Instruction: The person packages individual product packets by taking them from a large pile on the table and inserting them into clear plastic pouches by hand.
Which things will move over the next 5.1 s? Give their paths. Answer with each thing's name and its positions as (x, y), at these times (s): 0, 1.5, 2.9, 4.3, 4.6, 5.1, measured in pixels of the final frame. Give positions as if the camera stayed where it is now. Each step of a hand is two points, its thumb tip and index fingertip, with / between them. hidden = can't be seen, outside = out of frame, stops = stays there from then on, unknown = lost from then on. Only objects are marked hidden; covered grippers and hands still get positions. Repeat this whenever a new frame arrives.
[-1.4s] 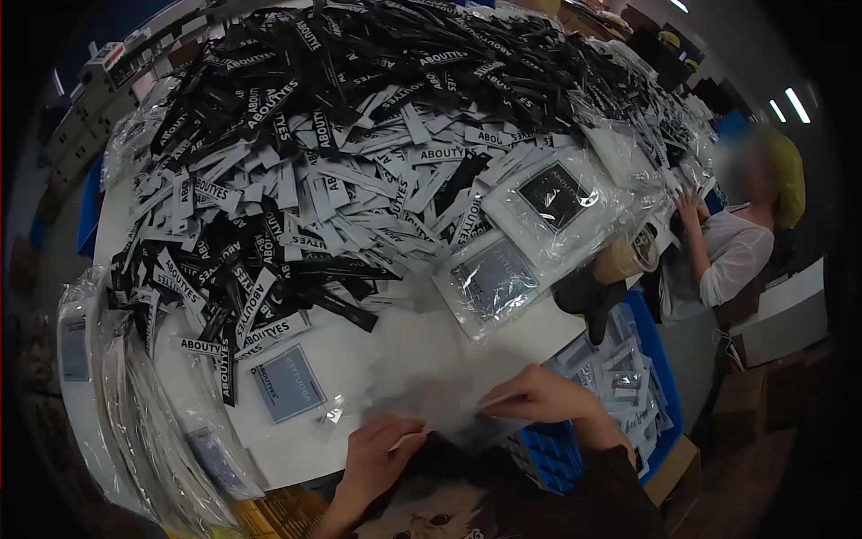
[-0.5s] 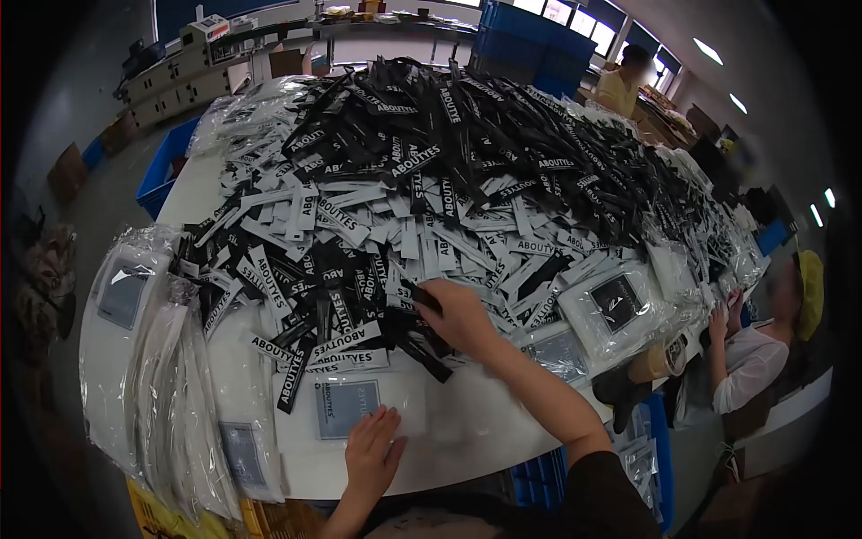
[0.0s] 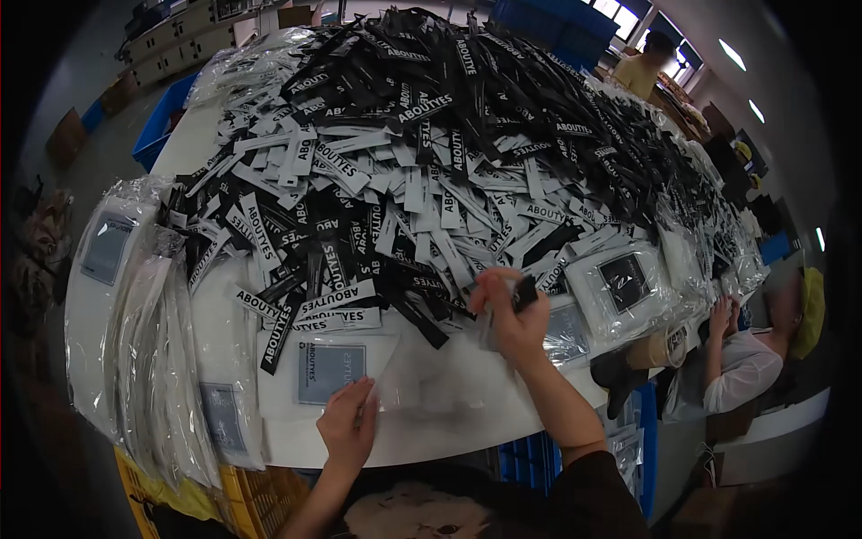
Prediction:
clear plastic pouch with printed label: (347, 373) (364, 435) (413, 423) (417, 457) (464, 464) hidden
pair of black and white ABOUTYES packets: (516, 296) (420, 471) (555, 425) (417, 476) hidden hidden
left hand: (372, 401)/(369, 386) (382, 456)/(387, 452) (441, 452)/(435, 396) (408, 452)/(400, 444) (461, 476)/(454, 465) (429, 422)/(407, 405)
right hand: (491, 281)/(481, 279) (399, 473)/(400, 465) (579, 415)/(558, 411) (454, 455)/(448, 451) (472, 471)/(469, 462) (535, 444)/(524, 418)

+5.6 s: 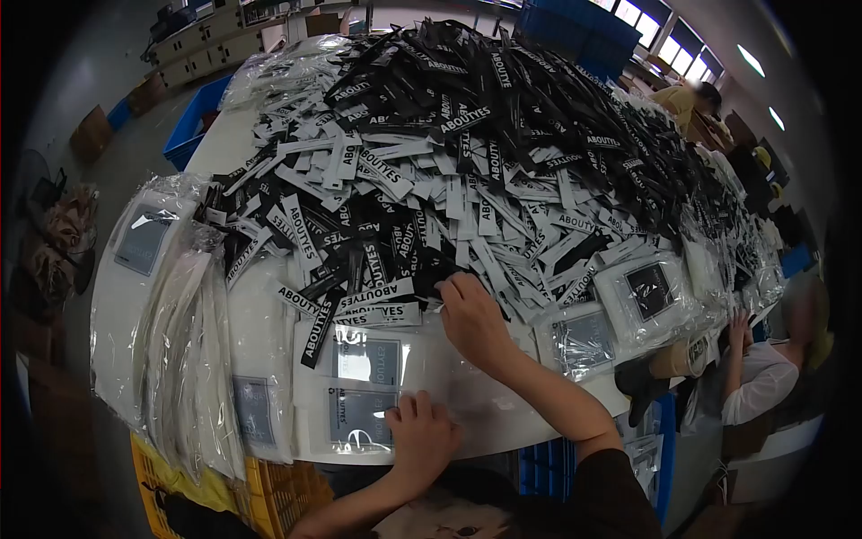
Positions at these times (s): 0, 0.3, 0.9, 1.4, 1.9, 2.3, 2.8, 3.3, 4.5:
clear plastic pouch with printed label: (377, 420) (370, 415) (395, 414) (424, 427) (383, 420) (395, 410) (426, 448) (437, 435) (448, 472)
pair of black and white ABOUTYES packets: (434, 283) (422, 299) (577, 438) (521, 448) (451, 458) (476, 425) (504, 437) (498, 419) (429, 485)
left hand: (448, 427)/(434, 418) (436, 428)/(428, 424) (407, 423)/(405, 426) (446, 449)/(444, 448) (427, 448)/(426, 438) (435, 452)/(427, 451) (479, 494)/(478, 452) (474, 470)/(445, 402) (441, 447)/(437, 444)
right hand: (439, 306)/(441, 286) (411, 308)/(417, 298) (587, 416)/(580, 421) (491, 441)/(500, 437) (443, 458)/(432, 428) (456, 428)/(453, 409) (461, 462)/(472, 451) (490, 419)/(471, 414) (463, 471)/(475, 468)

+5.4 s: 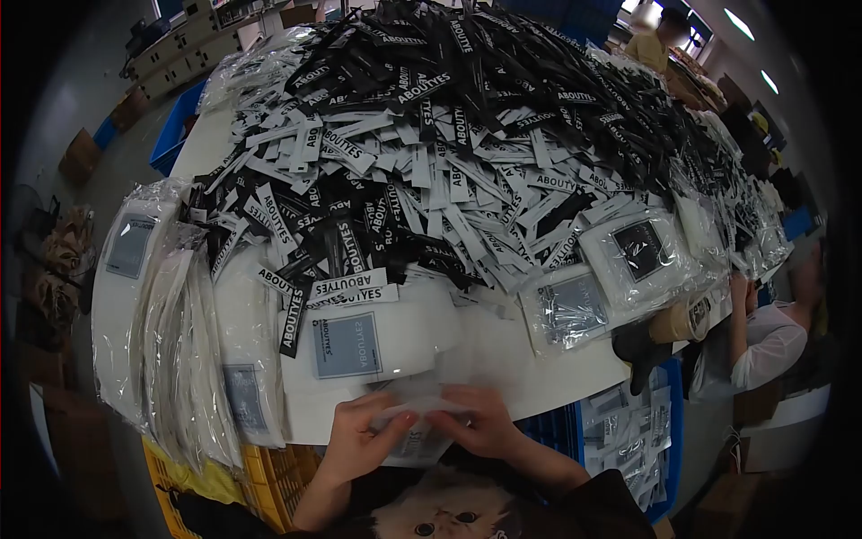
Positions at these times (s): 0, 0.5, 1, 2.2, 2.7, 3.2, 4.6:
clear plastic pouch with printed label: (418, 429) (558, 426) hidden hidden hidden hidden hidden
clear plastic pouch with printed label: (368, 344) (368, 344) (368, 344) (356, 344) (396, 361) (390, 409) (375, 383)
pair of black and white ABOUTYES packets: (415, 439) (555, 430) hidden hidden hidden hidden hidden
pair of black and white ABOUTYES packets: hidden hidden (445, 269) (569, 352) (557, 390) (434, 433) hidden
left hand: (409, 418)/(409, 407) (468, 422)/(469, 403) (413, 379)/(395, 351) (380, 368)/(373, 350) (416, 399)/(422, 364) (413, 436)/(410, 409) (429, 412)/(425, 408)
right hand: (430, 418)/(432, 412) (581, 425)/(574, 410) (458, 287)/(455, 267) (621, 301)/(619, 295) (531, 377)/(529, 388) (427, 439)/(408, 419) (443, 404)/(417, 379)

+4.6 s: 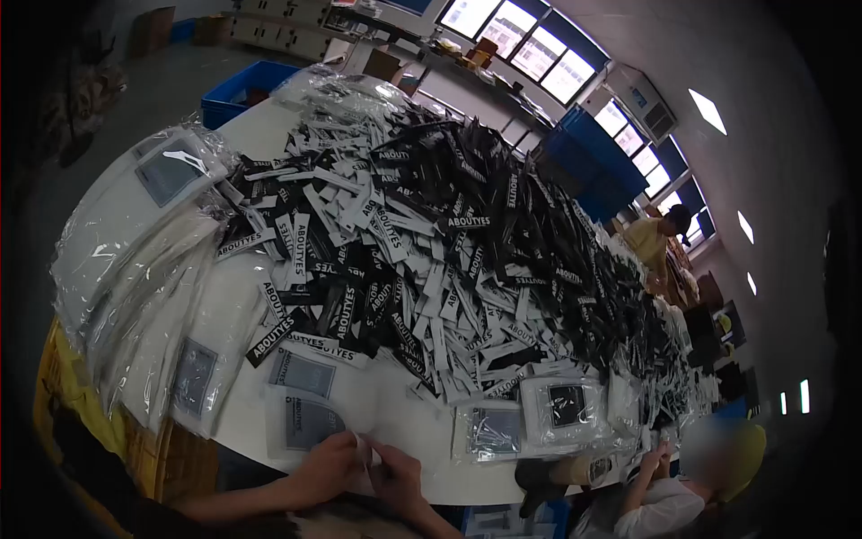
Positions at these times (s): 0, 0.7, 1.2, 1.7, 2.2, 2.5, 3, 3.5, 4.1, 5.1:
clear plastic pouch with printed label: (321, 426) (325, 432) (348, 438) (338, 456) (351, 460) (368, 459) hidden hidden hidden hidden
clear plastic pouch with printed label: (318, 376) (318, 376) (318, 376) (318, 376) (318, 376) (318, 376) (318, 376) (318, 376) (327, 384) (346, 421)
pair of black and white ABOUTYES packets: hidden (403, 443) (411, 442) (336, 457) (342, 469) hidden hidden hidden hidden hidden
pair of black and white ABOUTYES packets: hidden hidden hidden hidden hidden hidden hidden (425, 342) (502, 351) (380, 463)
left hand: (361, 467)/(359, 462) (371, 483)/(380, 430) (377, 479)/(370, 405) (338, 436)/(337, 434) (350, 449)/(346, 445) (363, 452)/(363, 442) (352, 436)/(353, 404) (344, 430)/(343, 402) (329, 418)/(334, 401) (343, 475)/(354, 448)
right hand: (373, 465)/(363, 437) (366, 456)/(381, 451) (397, 435)/(392, 426) (390, 447)/(388, 436) (377, 458)/(367, 453) (375, 462)/(370, 454) (472, 485)/(473, 463) (419, 348)/(426, 334) (505, 339)/(500, 342) (359, 458)/(368, 468)

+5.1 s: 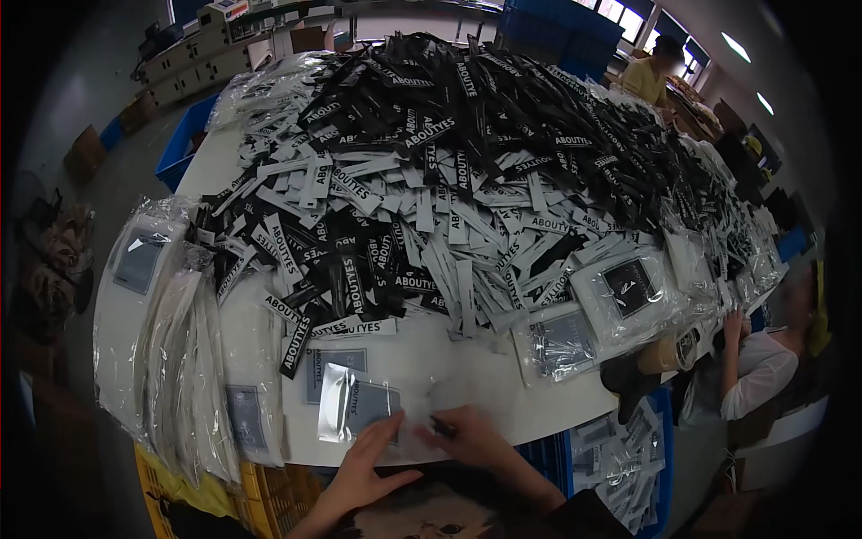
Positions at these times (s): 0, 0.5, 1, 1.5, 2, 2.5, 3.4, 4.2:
clear plastic pouch with printed label: (373, 407) (355, 425) (396, 423) (394, 427) (399, 442) (404, 453) hidden hidden
clear plastic pouch with printed label: (357, 367) (357, 367) (357, 367) (357, 367) (357, 367) (357, 367) (357, 367) (343, 377)
pair of black and white ABOUTYES packets: (442, 427) (406, 457) (458, 447) (490, 408) (434, 420) (394, 470) hidden hidden
left hand: (405, 455)/(406, 424) (395, 439)/(395, 423) (410, 458)/(382, 435) (452, 463)/(418, 390) (391, 434)/(393, 427) (402, 447)/(391, 440) (407, 410)/(399, 377) (380, 397)/(373, 377)
right hand: (418, 431)/(433, 436) (406, 447)/(393, 403) (435, 447)/(432, 425) (480, 406)/(457, 394) (463, 404)/(479, 362) (438, 437)/(433, 435) (524, 388)/(523, 358) (409, 299)/(411, 278)

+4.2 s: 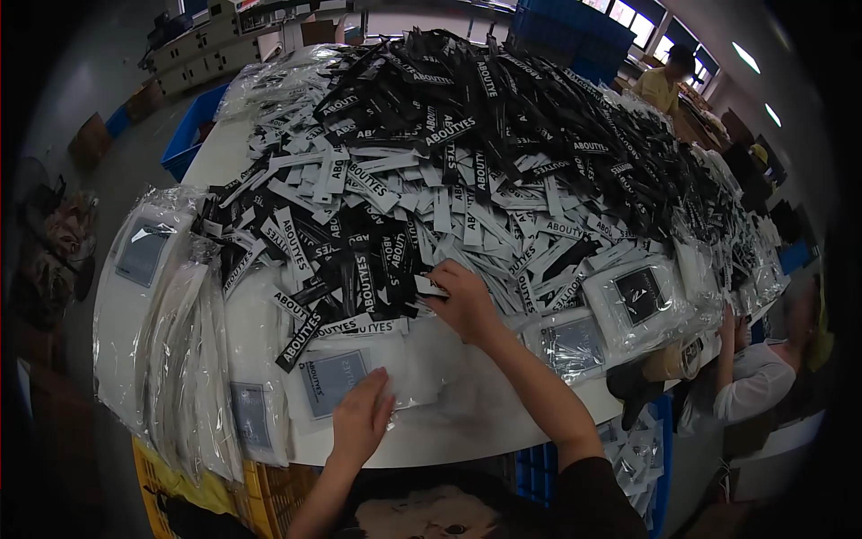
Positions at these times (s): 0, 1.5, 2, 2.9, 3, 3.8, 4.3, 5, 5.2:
clear plastic pouch with printed label: (354, 379) (383, 381) (383, 381) (383, 381) (383, 381) (383, 381) (377, 384) (461, 393) (455, 399)
pair of black and white ABOUTYES packets: (431, 284) (482, 439) (485, 446) (495, 447) (497, 448) (565, 422) (547, 415) (442, 487) (434, 493)
left hand: (390, 399)/(385, 378) (450, 476)/(447, 460) (451, 478)/(448, 465) (469, 479)/(464, 469) (468, 482)/(462, 469) (460, 451)/(453, 422) (364, 421)/(364, 405) (428, 468)/(425, 436) (414, 462)/(410, 443)
right hand: (423, 300)/(426, 278) (466, 452)/(465, 446) (514, 415)/(483, 426) (514, 430)/(484, 437) (517, 427)/(487, 437) (569, 417)/(547, 422) (527, 421)/(521, 444) (438, 469)/(443, 457) (441, 467)/(440, 454)

